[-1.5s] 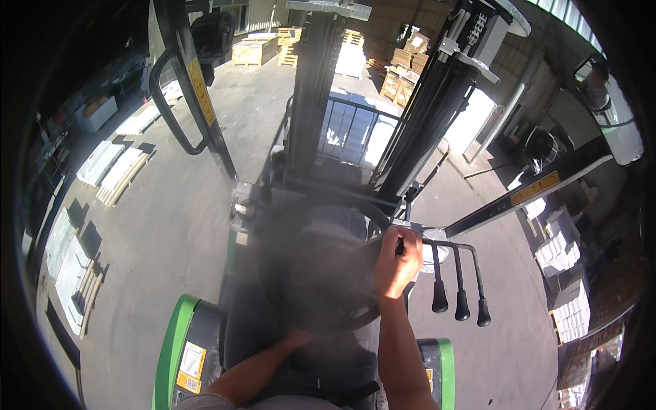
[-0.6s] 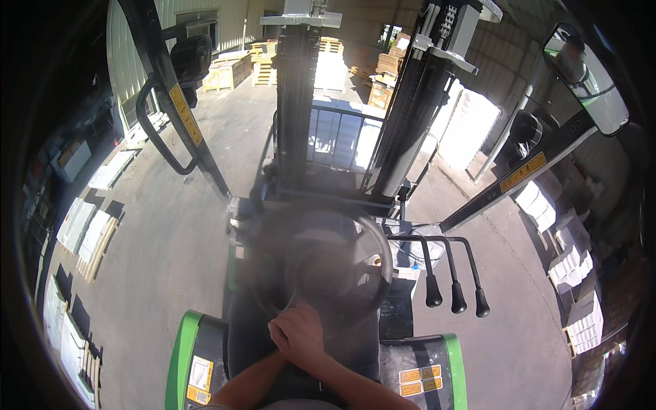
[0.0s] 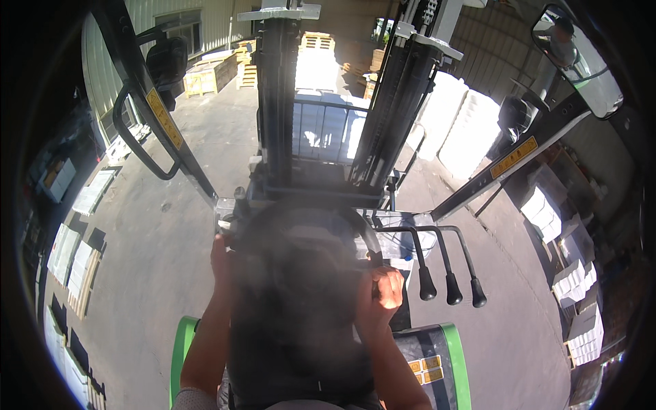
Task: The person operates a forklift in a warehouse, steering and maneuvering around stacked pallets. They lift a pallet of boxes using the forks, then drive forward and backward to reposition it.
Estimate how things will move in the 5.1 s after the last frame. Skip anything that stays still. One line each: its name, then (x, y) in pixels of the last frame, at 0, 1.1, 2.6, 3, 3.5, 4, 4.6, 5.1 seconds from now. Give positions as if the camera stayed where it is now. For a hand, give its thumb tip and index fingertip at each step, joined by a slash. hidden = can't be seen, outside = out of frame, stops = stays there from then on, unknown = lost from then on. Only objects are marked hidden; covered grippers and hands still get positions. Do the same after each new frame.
black steering wheel: (306, 266) (311, 267) outside outside (308, 409) (306, 365) (308, 298) (307, 274)
green and black forklift: (313, 201) (317, 202) (312, 282) (314, 262) (317, 243) (317, 224) (319, 204) (317, 203)
left hand: (219, 235)/(235, 241) (238, 229)/(242, 245) (218, 363)/(222, 364) (221, 330)/(224, 334) (228, 295)/(228, 301) (235, 271)/(234, 278) (239, 253)/(246, 263) (249, 252)/(248, 249)
right hand: (369, 275)/(370, 276) (256, 323)/(260, 320) outside outside outside (242, 378)/(245, 378) (246, 324)/(249, 322) (281, 318)/(282, 308)

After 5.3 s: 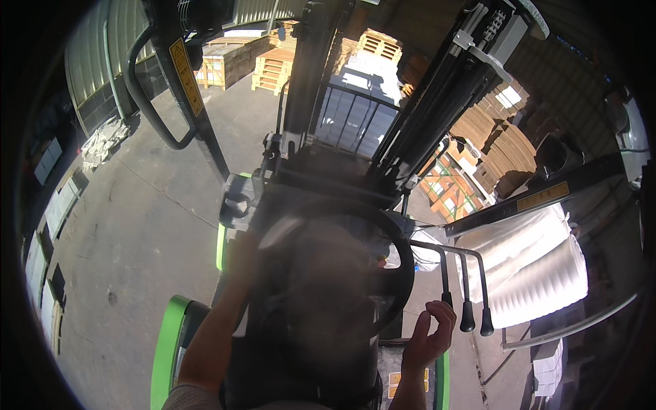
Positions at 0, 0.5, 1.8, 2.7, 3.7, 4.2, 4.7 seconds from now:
black steering wheel: (332, 275) (332, 275) (332, 275) (332, 275) (332, 275) (332, 275) (328, 322)
short black control lever: (447, 299) (459, 283) (453, 307) (453, 307) (478, 248) (356, 341) (356, 341)
medium black control lever: (467, 317) (467, 317) (477, 314) (506, 268) (397, 346) stops
left hand: (260, 243)/(256, 240) (267, 250)/(255, 241) (248, 228)/(245, 238) (247, 217)/(249, 233) (277, 206)/(277, 191) (259, 226)/(260, 211) (249, 274)/(246, 260)
right hand: (427, 314)/(429, 307) (463, 278)/(464, 273) (472, 311)/(480, 310) (498, 264)/(507, 266) (472, 234)/(481, 238) (455, 310)/(473, 304) (288, 382)/(303, 360)

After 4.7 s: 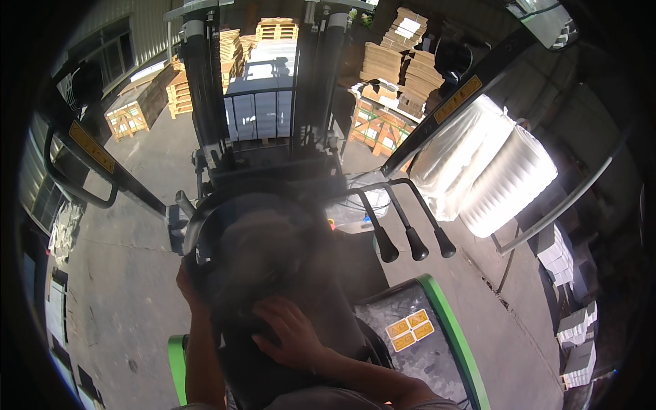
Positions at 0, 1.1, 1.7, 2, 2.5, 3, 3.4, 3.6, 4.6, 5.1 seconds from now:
black steering wheel: (256, 261) outside hidden hidden hidden hidden hidden hidden hidden hidden
green and black forklift: (269, 182) outside hidden hidden hidden hidden hidden hidden hidden hidden
left hand: (205, 262)/(198, 252) outside unknown
right hand: (258, 336)/(257, 307) outside unknown

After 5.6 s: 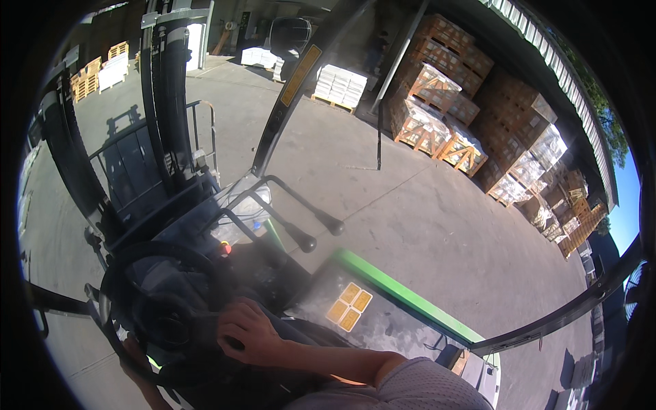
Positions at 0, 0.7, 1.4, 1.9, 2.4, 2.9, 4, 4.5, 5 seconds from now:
black steering wheel: (167, 316) outside outside outside outside outside hidden hidden hidden
green and black forklift: (174, 220) (252, 342) outside outside outside outside outside hidden hidden
left hand: (130, 337)/(133, 342) (176, 408)/(176, 406) outside outside outside outside outside unknown
right hand: (222, 339)/(223, 333) outside outside outside outside unknown

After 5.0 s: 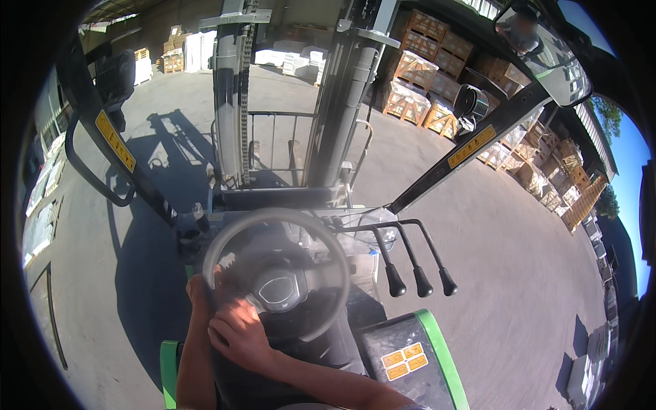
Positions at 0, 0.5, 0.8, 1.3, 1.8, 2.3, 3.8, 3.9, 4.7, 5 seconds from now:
black steering wheel: (277, 281) (214, 271) (176, 247) (164, 249) (160, 267) (154, 244) (160, 226) (160, 226) (157, 244) (165, 250)
green and black forklift: (281, 209) (237, 198) (192, 184) (159, 191) (141, 217) (156, 186) (199, 174) (200, 174) (158, 186) (155, 193)
left hand: (219, 271)/(215, 280) (182, 257)/(178, 253) (169, 240)/(165, 248) (152, 238)/(154, 246) (142, 240)/(146, 252) (146, 232)/(145, 236) (153, 214)/(151, 221) (153, 214)/(151, 222) (140, 207)/(143, 214) (174, 290)/(179, 298)
right hand: (214, 330)/(214, 322) (164, 218)/(171, 207) (195, 198)/(204, 191) (191, 264)/(197, 260) (167, 290)/(178, 286) (169, 272)/(173, 268) (179, 261)/(182, 254) (179, 260)/(182, 253) (169, 278)/(173, 273) (169, 284)/(177, 280)

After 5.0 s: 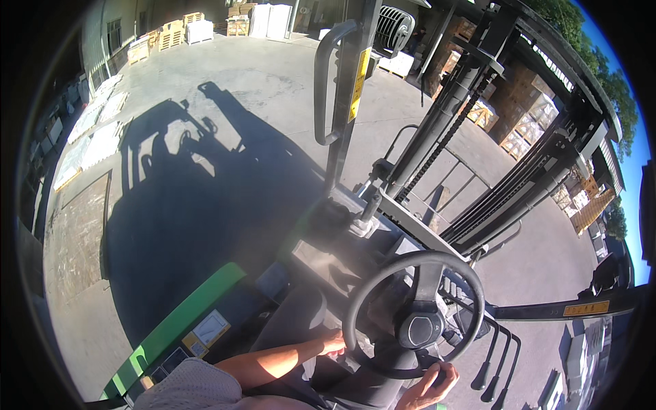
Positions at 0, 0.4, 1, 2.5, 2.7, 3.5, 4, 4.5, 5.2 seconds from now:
black steering wheel: (416, 320) (409, 321) (408, 319) (457, 321) (485, 326) (487, 315) (485, 313) (495, 315) (494, 324)
green and black forklift: (410, 238) (383, 241) (376, 242) (450, 252) (495, 264) (496, 258) (495, 256) (511, 263) (515, 271)
left hand: (355, 333)/(353, 340) (359, 351)/(355, 351) (371, 355)/(367, 353) (386, 352)/(384, 349) (392, 348)/(390, 344) (397, 341)/(394, 336) (399, 340)/(395, 335) (400, 335)/(396, 329) (403, 332)/(399, 324)
right hand: (431, 367)/(441, 363) (364, 365)/(368, 362) (352, 333)/(353, 330) (435, 284)/(443, 282) (453, 288)/(463, 286) (457, 285)/(466, 283) (455, 283)/(463, 282) (466, 284)/(474, 282) (472, 286)/(477, 286)

